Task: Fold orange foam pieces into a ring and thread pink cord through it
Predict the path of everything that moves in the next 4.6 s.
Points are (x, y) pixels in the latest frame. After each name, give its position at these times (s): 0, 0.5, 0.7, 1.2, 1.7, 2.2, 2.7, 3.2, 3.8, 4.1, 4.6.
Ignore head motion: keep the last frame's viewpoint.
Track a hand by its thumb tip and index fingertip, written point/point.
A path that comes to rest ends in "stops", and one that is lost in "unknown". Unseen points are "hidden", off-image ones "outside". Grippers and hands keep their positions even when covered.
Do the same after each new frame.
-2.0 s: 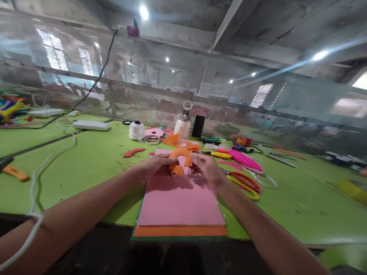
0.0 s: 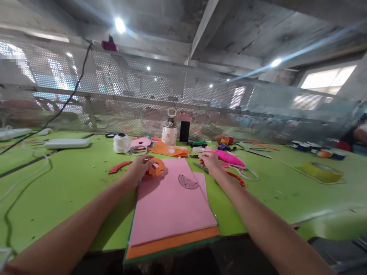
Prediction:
small orange foam rectangle: (181, 152) (181, 152) (180, 152) (187, 149) (162, 161) (148, 155) (151, 156) (152, 158) (151, 158) (155, 163) (147, 161)
left hand: (156, 160)/(155, 157) (150, 164)/(149, 156) (149, 163)/(148, 156) (153, 160)/(154, 155) (166, 162)/(167, 166) (156, 156)/(156, 158) (158, 157)/(157, 160) (159, 159)/(157, 161) (158, 159)/(158, 161) (161, 161)/(164, 162) (156, 161)/(157, 159)
right hand: (196, 153)/(197, 152) (180, 149)/(181, 147) (179, 150)/(180, 148) (189, 143)/(191, 141) (167, 146)/(168, 150) (181, 154)/(181, 152) (180, 149)/(179, 146) (179, 152)/(179, 148) (181, 146)/(180, 143) (193, 152)/(189, 140) (174, 166)/(166, 148)

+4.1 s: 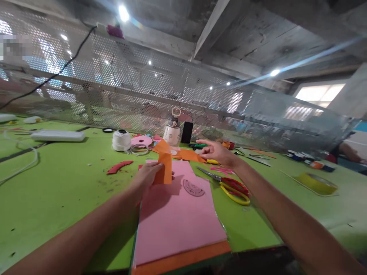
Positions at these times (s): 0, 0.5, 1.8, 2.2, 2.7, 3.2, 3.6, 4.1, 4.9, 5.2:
small orange foam rectangle: (164, 168) (161, 167) (179, 170) (178, 172) (179, 175) (182, 175) (179, 174) (178, 175) (179, 163) (172, 162)
left hand: (166, 165)/(168, 166) (161, 164)/(163, 162) (185, 172)/(182, 175) (182, 171)/(179, 175) (183, 172)/(181, 175) (184, 174)/(182, 175) (180, 169)/(177, 171) (176, 166)/(176, 168) (185, 165)/(186, 168) (177, 164)/(176, 167)
right hand: (200, 157)/(195, 143) (181, 171)/(175, 151) (179, 169)/(180, 172) (184, 165)/(187, 179) (187, 163)/(187, 175) (195, 154)/(188, 168) (187, 164)/(188, 175) (187, 162)/(187, 169) (192, 158)/(193, 166) (195, 160)/(191, 150)

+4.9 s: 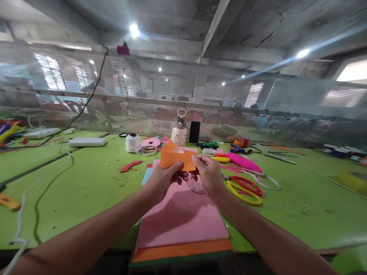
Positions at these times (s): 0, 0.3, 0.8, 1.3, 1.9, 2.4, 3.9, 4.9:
left hand: (184, 162)/(186, 166) (178, 162)/(177, 165) (179, 166)/(181, 170) (181, 167)/(179, 176) (183, 167)/(184, 174) (180, 170)/(188, 173) (184, 167)/(185, 175) (184, 166)/(184, 173)
right hand: (191, 155)/(192, 164) (193, 158)/(191, 148) (187, 173)/(182, 171) (185, 173)/(183, 174) (186, 162)/(187, 167) (187, 161)/(191, 166) (186, 160)/(190, 158) (187, 161)/(193, 168)

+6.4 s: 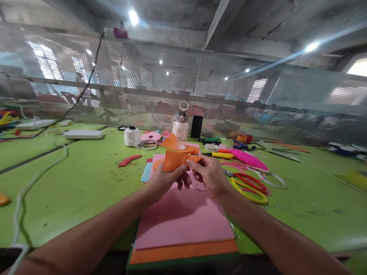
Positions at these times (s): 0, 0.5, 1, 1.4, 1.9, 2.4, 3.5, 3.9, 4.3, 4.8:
small orange foam rectangle: (179, 160) (175, 156) (183, 155) (183, 168) (180, 170) (178, 169) (176, 169) (182, 172) (180, 174) (180, 175)
left hand: (191, 164)/(190, 173) (183, 162)/(180, 167) (181, 161)/(177, 166) (184, 163)/(183, 169) (183, 161)/(186, 165) (182, 159)/(184, 166) (185, 161)/(181, 166) (188, 163)/(183, 168) stops
right hand: (186, 160)/(193, 169) (190, 157)/(197, 165) (191, 153)/(195, 162) (187, 163)/(191, 167) (189, 163)/(185, 161) (191, 169)/(182, 170) (190, 174)/(179, 174) (186, 165)/(191, 177) (184, 168)/(195, 179) (184, 169)/(187, 178)

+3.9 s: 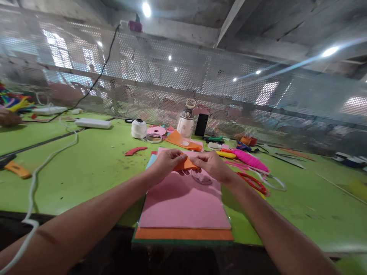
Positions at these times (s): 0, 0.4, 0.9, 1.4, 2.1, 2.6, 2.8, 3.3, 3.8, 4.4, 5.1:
small orange foam rectangle: (185, 164) (183, 166) (183, 168) (183, 167) (187, 165) (183, 162) (183, 161) (184, 165) (182, 160) (182, 157) (188, 155)
left hand: (192, 156)/(186, 161) (189, 158)/(184, 162) (191, 158)/(184, 163) (188, 156)/(180, 164) (187, 155)/(181, 162) (188, 151)/(183, 157) (187, 151)/(183, 158) (189, 157)/(185, 163) (190, 158)/(187, 162) (183, 154)/(179, 154) (184, 155)/(183, 153)
right hand: (190, 158)/(193, 170) (187, 161)/(197, 172) (187, 162)/(189, 171) (187, 161)/(194, 171) (191, 152)/(190, 165) (188, 158)/(194, 172) (188, 158)/(195, 173) (187, 161)/(191, 172) (189, 156)/(195, 169) (187, 162)/(179, 158) (191, 158)/(188, 161)

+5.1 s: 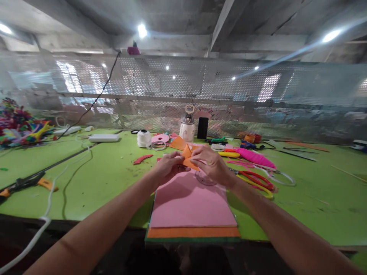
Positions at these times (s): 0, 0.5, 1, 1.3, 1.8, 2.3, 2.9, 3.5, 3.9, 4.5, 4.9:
small orange foam rectangle: (189, 158) (188, 156) (189, 155) (192, 154) (191, 157) (189, 160) (189, 159) (192, 157) (191, 157) (195, 166) (195, 162)
left hand: (186, 158)/(185, 157) (186, 159)/(192, 157) (190, 157)/(195, 154) (192, 159)/(198, 155) (195, 160)/(198, 164) (193, 168)/(195, 168) (196, 165)/(192, 168) (196, 165)/(192, 169) (197, 165)/(195, 168) (190, 171)/(187, 174) (191, 160)/(190, 164)
right hand: (193, 160)/(190, 164) (195, 161)/(188, 161) (195, 157)/(198, 159) (196, 155)/(200, 159) (196, 156)/(199, 159) (194, 158)/(198, 160) (192, 160)/(196, 167) (191, 162)/(195, 164) (190, 161)/(195, 164) (190, 165)/(191, 165) (190, 161)/(190, 160)

